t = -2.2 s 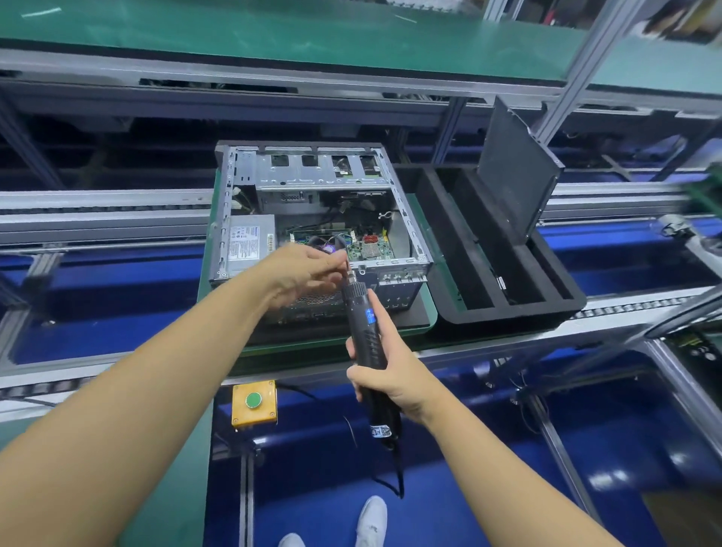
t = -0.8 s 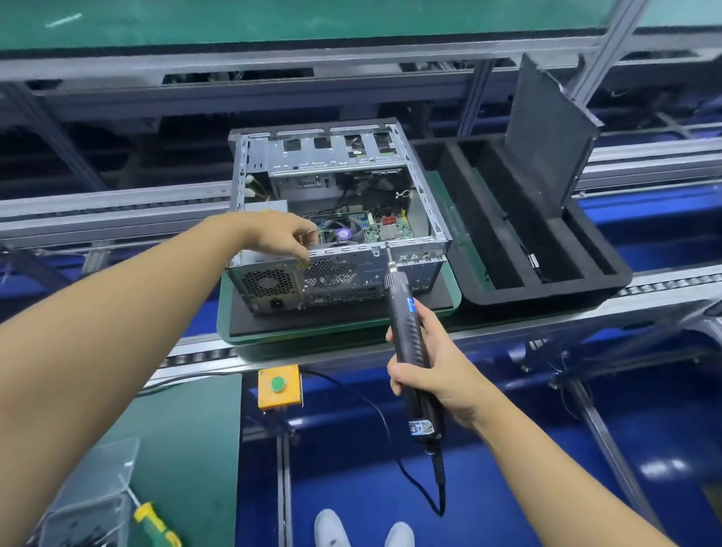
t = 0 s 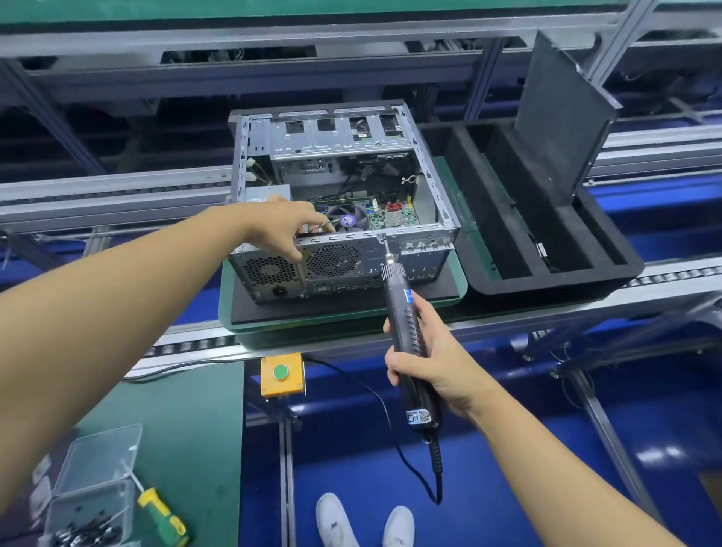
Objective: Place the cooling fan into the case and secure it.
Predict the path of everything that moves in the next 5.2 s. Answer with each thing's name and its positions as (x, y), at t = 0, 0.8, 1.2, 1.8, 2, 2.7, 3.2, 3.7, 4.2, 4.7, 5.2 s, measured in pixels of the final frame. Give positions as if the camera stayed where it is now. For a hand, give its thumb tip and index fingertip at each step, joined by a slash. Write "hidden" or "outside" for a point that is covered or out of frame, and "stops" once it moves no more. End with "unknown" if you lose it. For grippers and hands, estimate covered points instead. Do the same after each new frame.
black electric screwdriver: (407, 344) (391, 347) (380, 346) (377, 348) (377, 351) (376, 350) (368, 351) (365, 354) (361, 354) (367, 353) (386, 352)
left hand: (306, 261)/(333, 232) (307, 254)/(318, 235) (309, 250)/(315, 238) (303, 253)/(304, 240) (304, 253)/(312, 231) (306, 246)/(310, 230) (307, 247)/(306, 231) (308, 244)/(308, 230) (307, 245)/(308, 231) (321, 251)/(327, 219) (358, 245)/(350, 228)
right hand: (384, 358)/(393, 292) (369, 363)/(376, 297) (357, 362)/(364, 294) (355, 364)/(360, 299) (354, 368)/(359, 302) (354, 367)/(359, 302) (346, 370)/(351, 301) (345, 373)/(350, 303) (340, 373)/(345, 304) (346, 370)/(351, 302) (366, 370)/(372, 301)

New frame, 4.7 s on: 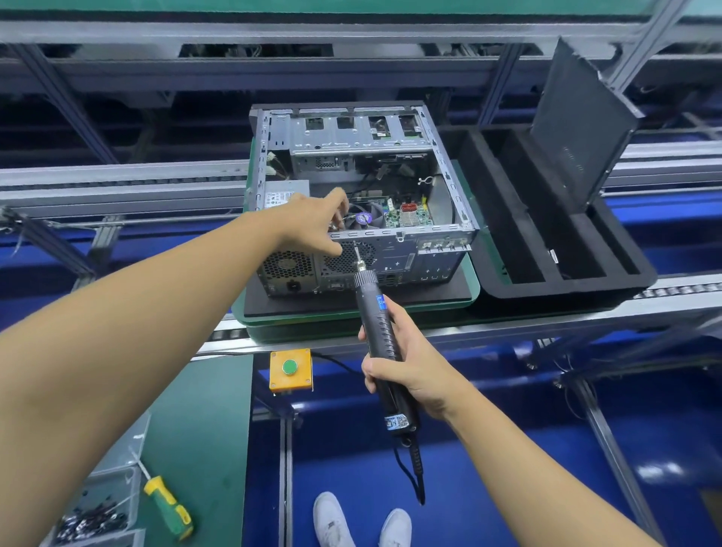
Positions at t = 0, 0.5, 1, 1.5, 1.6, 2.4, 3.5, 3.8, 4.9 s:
black electric screwdriver: (382, 350) (402, 350) (414, 367) (428, 377) (425, 373) (401, 383) (401, 383) (399, 382) (393, 382)
left hand: (338, 247)/(345, 216) (375, 243)/(367, 226) (369, 257)/(351, 240) (374, 263)/(361, 237) (371, 258)/(362, 244) (376, 258)/(369, 260) (384, 234)/(376, 244) (370, 249)/(372, 233) (376, 241)/(374, 229)
right hand: (362, 366)/(368, 299) (381, 367)/(388, 298) (396, 383)/(400, 316) (411, 392)/(417, 327) (410, 388)/(415, 324) (385, 393)/(388, 336) (385, 394)/(387, 335) (382, 392)/(386, 334) (375, 392)/(381, 333)

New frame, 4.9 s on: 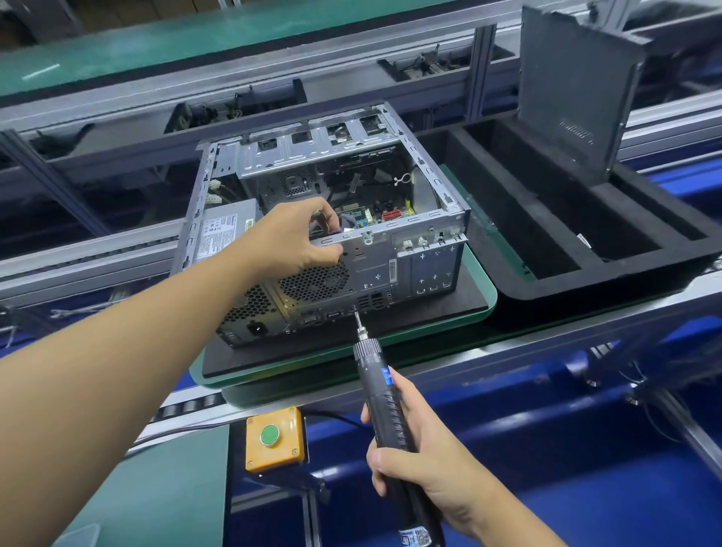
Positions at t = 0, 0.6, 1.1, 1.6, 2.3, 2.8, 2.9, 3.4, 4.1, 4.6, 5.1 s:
black electric screwdriver: (394, 440) (388, 451) (388, 444) (386, 446) (388, 433) (384, 409) (383, 408) (386, 408) (382, 406) (385, 401) (380, 400)
right hand: (369, 461)/(368, 370) (366, 474)/(361, 384) (362, 466)/(363, 376) (360, 469)/(361, 378) (364, 453)/(365, 366) (362, 432)/(364, 351) (361, 432)/(363, 351) (364, 430)/(365, 352) (358, 425)/(359, 346) (360, 418)/(355, 347) (353, 414)/(358, 338)

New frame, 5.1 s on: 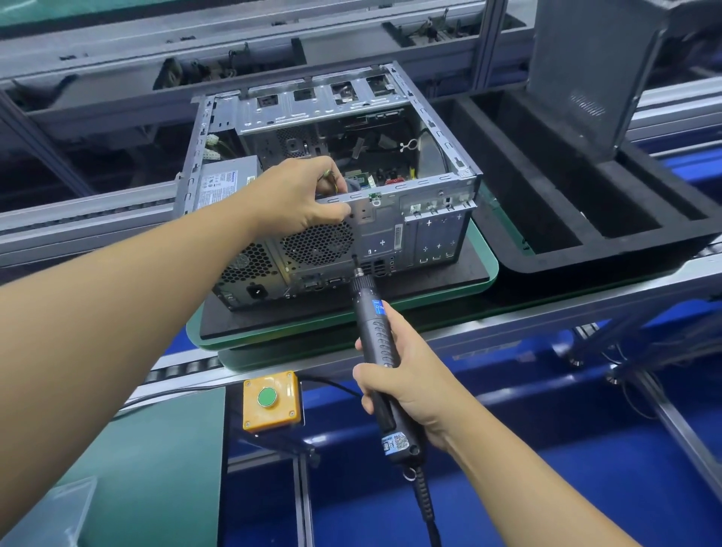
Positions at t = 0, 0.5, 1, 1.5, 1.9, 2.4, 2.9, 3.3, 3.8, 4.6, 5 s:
black electric screwdriver: (381, 362) (424, 371) (557, 286) (643, 191) (662, 178) (638, 172) (643, 164) (664, 165) (603, 234) (540, 283) (536, 285)
small screw: hidden hidden hidden hidden hidden hidden hidden hidden (461, 132) (387, 171) (379, 170)
left hand: (351, 208)/(342, 196) (342, 222)/(342, 195) (364, 137)/(351, 113) (500, 138)/(544, 138) (522, 195)/(527, 202) (510, 235)/(516, 239) (528, 184)/(530, 179) (542, 119)/(553, 109) (454, 135)/(468, 125) (376, 163)/(386, 180) (367, 177)/(381, 179)
right hand: (354, 375)/(361, 302) (393, 385)/(399, 302) (515, 300)/(513, 209) (601, 203)/(603, 136) (628, 187)/(633, 133) (619, 181)/(613, 138) (623, 173)/(608, 130) (629, 186)/(619, 98) (570, 270)/(536, 142) (519, 329)/(466, 175) (513, 330)/(456, 179)

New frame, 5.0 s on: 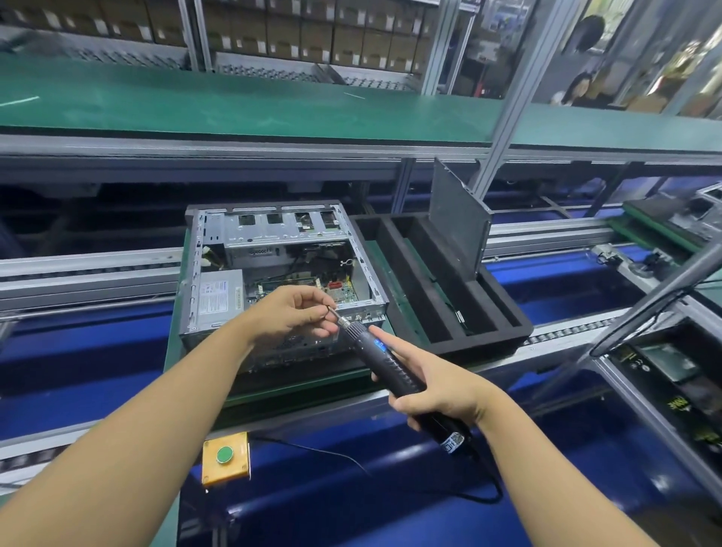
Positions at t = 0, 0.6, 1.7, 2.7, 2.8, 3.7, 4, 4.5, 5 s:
black electric screwdriver: (402, 383) (384, 387) (351, 427) (337, 419) (333, 415) (331, 406) stops
small screw: (331, 309) (324, 309) (326, 334) (311, 331) (307, 328) (307, 323) hidden hidden hidden
left hand: (324, 313)/(332, 313) (324, 308)/(329, 316) (278, 328)/(275, 308) (284, 329)/(272, 307) stops
right hand: (392, 405)/(369, 327) (370, 406)/(356, 325) (332, 440)/(346, 367) (318, 431)/(330, 360) (314, 427)/(328, 357) (314, 421)/(327, 352) stops

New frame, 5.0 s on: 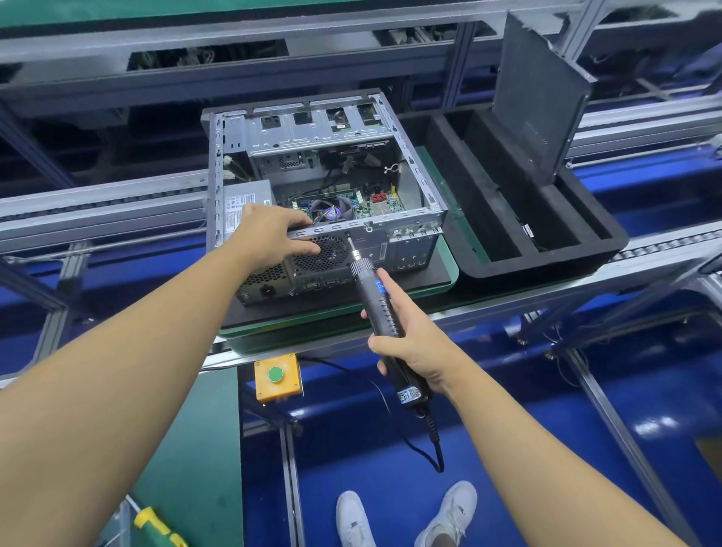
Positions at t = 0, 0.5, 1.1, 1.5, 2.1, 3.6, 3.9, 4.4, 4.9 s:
black electric screwdriver: (386, 329) (387, 330) (384, 330) (384, 333) (386, 331) (395, 333) (397, 330) (398, 338) (395, 341)
left hand: (323, 246)/(307, 223) (323, 246)/(308, 225) (323, 247)/(308, 224) (323, 247)/(308, 224) (324, 246)/(309, 225) (343, 233)/(356, 240) (355, 230)/(352, 251) (341, 242)/(340, 221) (339, 240)/(355, 218)

